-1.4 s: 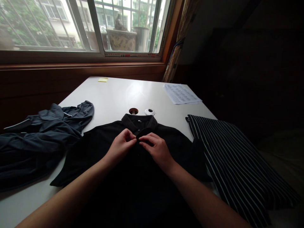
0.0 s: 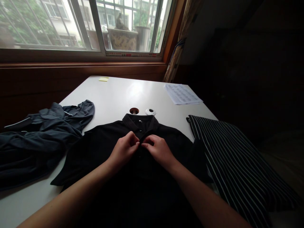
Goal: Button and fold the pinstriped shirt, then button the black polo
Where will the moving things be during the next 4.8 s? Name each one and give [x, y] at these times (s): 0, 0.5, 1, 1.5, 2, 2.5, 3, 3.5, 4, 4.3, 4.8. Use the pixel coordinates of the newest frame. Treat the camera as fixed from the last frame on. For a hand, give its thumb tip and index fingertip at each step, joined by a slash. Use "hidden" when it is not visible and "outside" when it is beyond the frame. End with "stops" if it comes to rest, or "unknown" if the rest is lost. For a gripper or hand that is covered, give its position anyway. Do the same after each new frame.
left hand: [139, 143]/[136, 145] [140, 142]/[136, 144] [138, 143]/[135, 144] [138, 143]/[135, 144] [139, 145]/[139, 141] [139, 146]/[143, 144] [139, 147]/[144, 145] [139, 146]/[143, 147] [133, 136]/[138, 132] [137, 131]/[143, 128] [141, 130]/[141, 130]
right hand: [143, 144]/[143, 145] [143, 144]/[143, 144] [143, 144]/[143, 145] [145, 142]/[144, 141] [148, 143]/[147, 139] [152, 140]/[151, 136] [154, 138]/[155, 126] [154, 137]/[149, 134] [155, 137]/[151, 136] stops

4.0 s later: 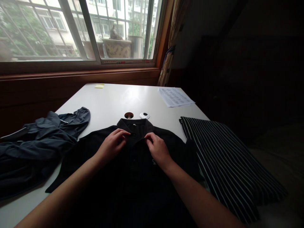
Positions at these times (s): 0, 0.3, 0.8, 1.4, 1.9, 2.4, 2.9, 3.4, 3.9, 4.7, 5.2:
left hand: [126, 139]/[131, 136] [131, 134]/[137, 132] [135, 133]/[135, 133] [139, 135]/[138, 133] [140, 136]/[140, 135] [138, 142]/[142, 138] [139, 141]/[139, 137] [139, 140]/[140, 137] [139, 141]/[141, 140] [138, 140]/[140, 139] [136, 140]/[139, 138]
right hand: [148, 140]/[145, 139] [148, 140]/[145, 140] [148, 141]/[144, 140] [147, 139]/[143, 138] [145, 140]/[145, 135] [146, 140]/[146, 132] stops

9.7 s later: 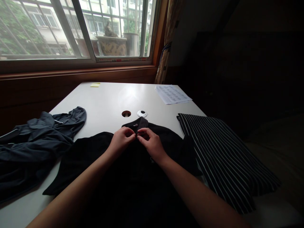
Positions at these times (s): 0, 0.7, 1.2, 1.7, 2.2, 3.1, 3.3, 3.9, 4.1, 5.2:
left hand: [136, 135]/[135, 135] [137, 135]/[135, 136] [138, 135]/[135, 135] [136, 135]/[133, 135] [137, 135]/[132, 134] [138, 135]/[131, 135] [138, 134]/[131, 135] [127, 134]/[130, 129] [126, 133]/[128, 130] [116, 125]/[112, 117]

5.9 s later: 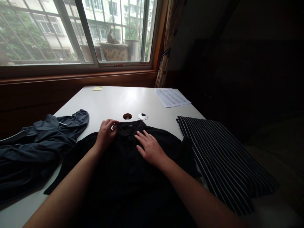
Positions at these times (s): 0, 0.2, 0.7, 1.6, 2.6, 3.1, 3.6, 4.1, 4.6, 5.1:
black polo shirt: [130, 181] [130, 181] [129, 181] [128, 182] [126, 173] [124, 163] [124, 162] [126, 162] [127, 167] [128, 169]
blue-gray garment with white trim: [38, 151] [38, 151] [38, 151] [38, 151] [38, 151] [38, 151] [38, 151] [38, 151] [38, 151] [27, 147]
left hand: [116, 126]/[120, 123] [117, 127]/[121, 123] [116, 137]/[119, 127] [111, 147]/[114, 136] [98, 125]/[96, 126] [99, 123]/[97, 124] [117, 127]/[116, 120] [117, 126]/[117, 118] [110, 148]/[109, 135] [55, 163]/[56, 144]
right hand: [138, 146]/[135, 136] [137, 146]/[134, 136] [139, 146]/[141, 131] [152, 138]/[151, 128] [183, 132]/[184, 133] [179, 125]/[176, 123] [143, 128]/[146, 120] unknown

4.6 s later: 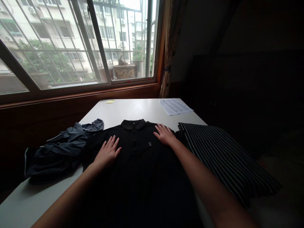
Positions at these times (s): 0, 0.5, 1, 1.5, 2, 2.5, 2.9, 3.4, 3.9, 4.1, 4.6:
blue-gray garment with white trim: [64, 148] [62, 146] [68, 138] [66, 139] stops
left hand: [120, 149]/[120, 139] [83, 156]/[83, 143] [78, 145]/[77, 134] [78, 147]/[77, 139] [94, 156]/[87, 146] [93, 156]/[91, 148] unknown
right hand: [154, 133]/[156, 126] [155, 133]/[156, 127] [155, 133]/[156, 127] [167, 134]/[166, 130] [175, 144]/[177, 136] [186, 145]/[183, 141] [185, 151]/[187, 155] [177, 144]/[180, 147] [167, 134]/[166, 128] [161, 131]/[162, 126] [163, 130]/[163, 130]

